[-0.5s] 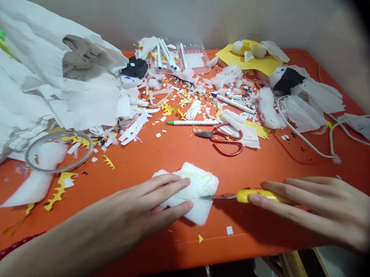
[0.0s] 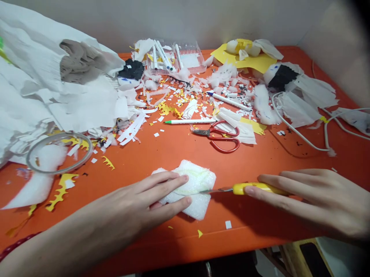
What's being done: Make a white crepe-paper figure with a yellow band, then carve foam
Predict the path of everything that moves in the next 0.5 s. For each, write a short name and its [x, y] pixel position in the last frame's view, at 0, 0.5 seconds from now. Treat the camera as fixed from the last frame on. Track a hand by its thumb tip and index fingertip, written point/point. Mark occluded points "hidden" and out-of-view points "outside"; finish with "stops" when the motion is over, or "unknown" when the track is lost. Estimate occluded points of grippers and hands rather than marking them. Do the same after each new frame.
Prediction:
left hand: [144, 203]/[187, 204] [135, 203]/[187, 204]
right hand: [294, 198]/[258, 190] [282, 190]/[245, 183]

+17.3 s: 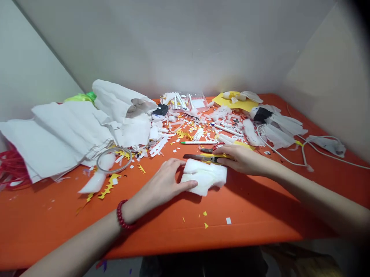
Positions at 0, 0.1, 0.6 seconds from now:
white foam piece: [203, 176] [205, 178] [193, 159]
yellow utility knife: [209, 158] [208, 154] [224, 167]
left hand: [196, 182]/[188, 169] [196, 182]/[191, 164] [190, 164]/[194, 154]
right hand: [219, 160]/[213, 157] [214, 158]/[208, 154] [207, 155]/[202, 150]

